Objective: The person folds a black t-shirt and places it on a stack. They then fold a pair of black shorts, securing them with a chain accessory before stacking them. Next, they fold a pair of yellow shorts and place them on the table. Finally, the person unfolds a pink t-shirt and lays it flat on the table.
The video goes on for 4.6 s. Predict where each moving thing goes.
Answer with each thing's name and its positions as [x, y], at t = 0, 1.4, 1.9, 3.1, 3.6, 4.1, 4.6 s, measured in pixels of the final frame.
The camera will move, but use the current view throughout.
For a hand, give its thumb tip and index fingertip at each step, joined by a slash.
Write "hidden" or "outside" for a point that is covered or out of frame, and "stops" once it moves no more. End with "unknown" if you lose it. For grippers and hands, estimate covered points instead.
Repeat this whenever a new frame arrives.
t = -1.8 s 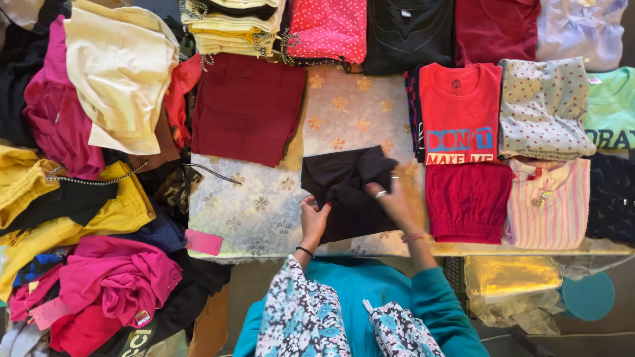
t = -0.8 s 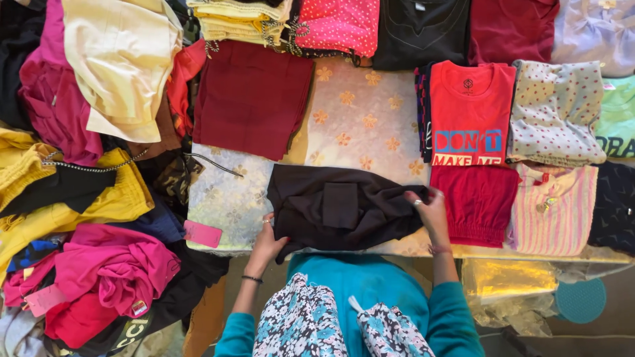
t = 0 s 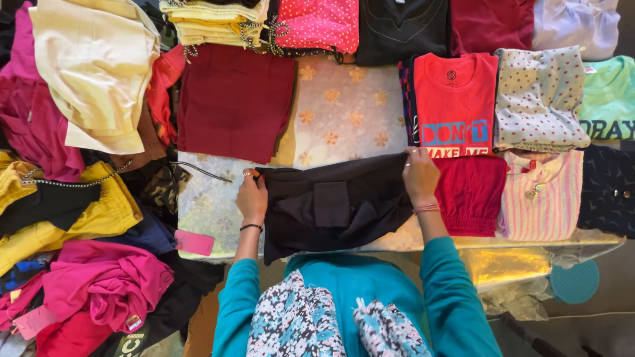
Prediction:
left hand: [262, 177]/[255, 175] [323, 231]/[323, 226] [270, 196]/[260, 197] [278, 191]/[259, 175] [322, 228]/[319, 213] [273, 196]/[261, 174] [249, 183]/[244, 174]
right hand: [407, 159]/[407, 152] [334, 236]/[326, 203] [341, 246]/[336, 236] [340, 247]/[336, 236] [389, 181]/[383, 170] [401, 170]/[398, 161] [394, 155]/[395, 144]

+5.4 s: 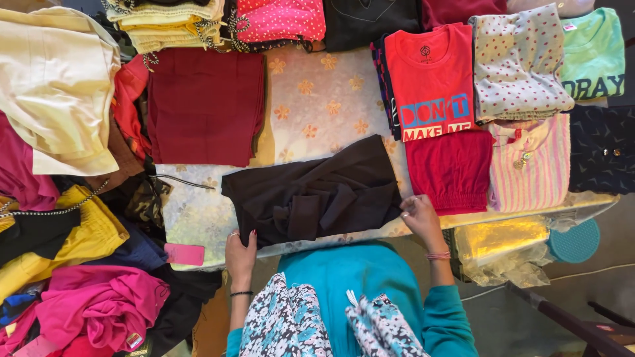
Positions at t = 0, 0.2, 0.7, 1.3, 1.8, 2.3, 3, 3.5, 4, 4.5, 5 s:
black t-shirt: [313, 196] [314, 195] [316, 195] [313, 198] [313, 196] [313, 199] [318, 200] [320, 197] [316, 197] [330, 192] [329, 191]
left hand: [253, 231]/[244, 232] [252, 231]/[243, 231] [249, 236]/[239, 237] [300, 213]/[288, 199] [300, 223]/[286, 208] [318, 245]/[318, 240] [314, 224]/[305, 200] [283, 200]/[278, 197] [330, 212]/[318, 185] [325, 206]/[302, 181] [267, 182]/[247, 168]
right hand: [401, 212]/[404, 204] [393, 217]/[400, 211] [397, 218]/[409, 217] [384, 159]/[383, 154] [375, 182]/[376, 163] [325, 250]/[317, 220] [391, 188]/[389, 185] [386, 180]/[382, 175] [388, 182]/[413, 175] [402, 174]/[406, 166] [386, 178]/[390, 153]

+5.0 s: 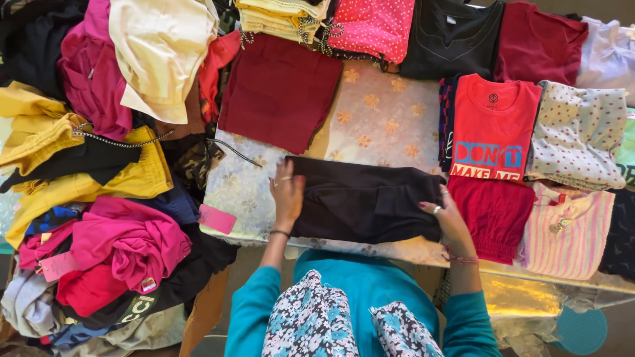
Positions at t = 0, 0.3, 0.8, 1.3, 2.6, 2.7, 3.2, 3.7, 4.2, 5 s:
black t-shirt: [362, 202] [328, 197] [321, 198] [331, 201] [362, 170] [362, 169] [376, 189] [368, 192] [362, 195] [367, 205]
left hand: [308, 179]/[292, 161] [275, 192]/[303, 187] [301, 208]/[292, 196] [303, 221]/[290, 214] [332, 195]/[322, 187] [334, 196]/[324, 194] [343, 178]/[331, 171] [337, 196]/[327, 198] [319, 189]/[306, 186] [325, 221]/[317, 215]
right hand: [421, 204]/[427, 183] [323, 212]/[335, 177] [321, 182]/[320, 169] [327, 178]/[323, 166] [388, 199]/[395, 195] [389, 197]/[392, 196] [416, 191]/[413, 186] [401, 175]/[402, 167] [413, 194]/[425, 198] [407, 203]/[412, 204]

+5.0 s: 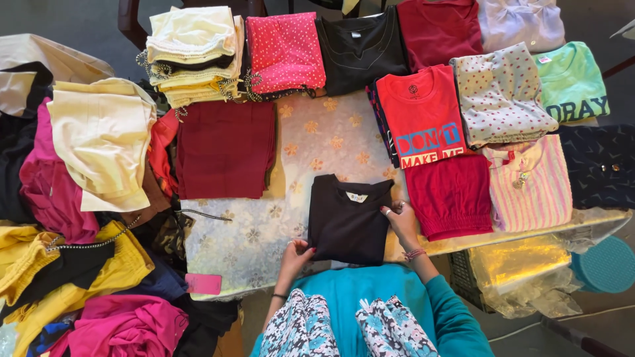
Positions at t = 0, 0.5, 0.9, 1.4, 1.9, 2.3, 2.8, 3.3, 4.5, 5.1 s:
black t-shirt: [348, 220] [345, 224] [342, 225] [339, 224] [365, 205] [487, 83] outside outside [399, 53] [399, 53]
black pants with braided drawstring: [69, 268] [69, 268] [69, 268] [69, 268] [69, 268] [69, 268] [69, 268] [69, 268] [69, 268] [38, 279]
left hand: [314, 248]/[306, 244] [317, 217]/[301, 212] [311, 217]/[304, 217] [326, 221]/[310, 205] [337, 218]/[328, 186] [404, 136]/[395, 104] [420, 42]/[410, 16] [405, 71]/[402, 52] [258, 244]/[248, 235] [112, 247]/[86, 252]
right hand: [382, 206]/[388, 205] [377, 214]/[387, 210] [374, 218]/[387, 215] [364, 229]/[384, 204] [380, 222]/[387, 190] [458, 143]/[469, 109] [467, 38]/[468, 3] [451, 54]/[459, 23] [335, 215]/[328, 212] [345, 214]/[339, 217]

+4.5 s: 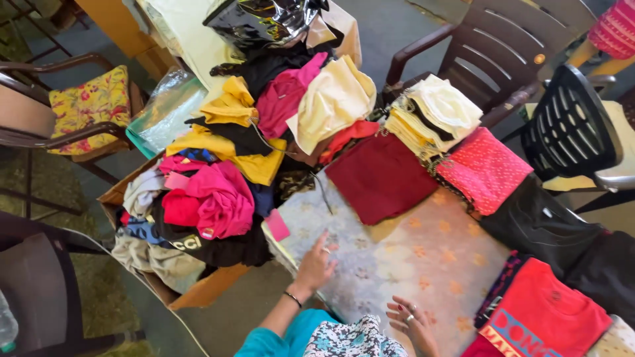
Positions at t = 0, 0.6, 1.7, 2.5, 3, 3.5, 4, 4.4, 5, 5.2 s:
black pants with braided drawstring: [236, 137] [213, 139] [410, 302] [376, 274] [337, 289] [371, 324] [397, 257] [381, 278] [373, 293] [374, 289]
left hand: [336, 263]/[336, 250] [251, 160]/[237, 147] [350, 317]/[376, 294] [356, 307]/[353, 291] [304, 311]/[310, 294] [277, 228]/[277, 219] [303, 216]/[297, 205] [291, 244]/[299, 233] [309, 217]/[310, 204] [314, 212]/[309, 204]
right hand: [402, 307]/[395, 298] [402, 313]/[392, 308] [424, 339]/[409, 328] [396, 293]/[420, 290] [361, 292]/[369, 276] outside outside outside outside outside

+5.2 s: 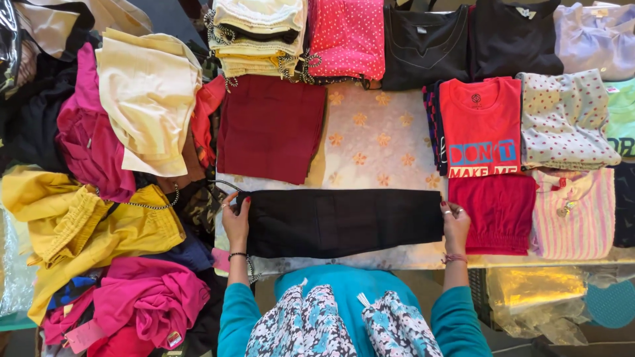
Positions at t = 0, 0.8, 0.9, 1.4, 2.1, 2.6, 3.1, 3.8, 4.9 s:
left hand: [246, 198]/[236, 195] [262, 214]/[239, 205] [265, 224]/[243, 209] [329, 219]/[319, 198] [338, 220]/[331, 197] [305, 239]/[288, 214] [293, 248]/[292, 244] [291, 243]/[289, 241] [304, 214]/[288, 195]
right hand: [444, 202]/[444, 202] [437, 207]/[455, 204] [437, 213]/[452, 202] [339, 229]/[342, 202] [344, 218]/[353, 192] [436, 210]/[458, 201] [461, 223]/[466, 223] [433, 227]/[434, 224] [411, 202]/[433, 181]

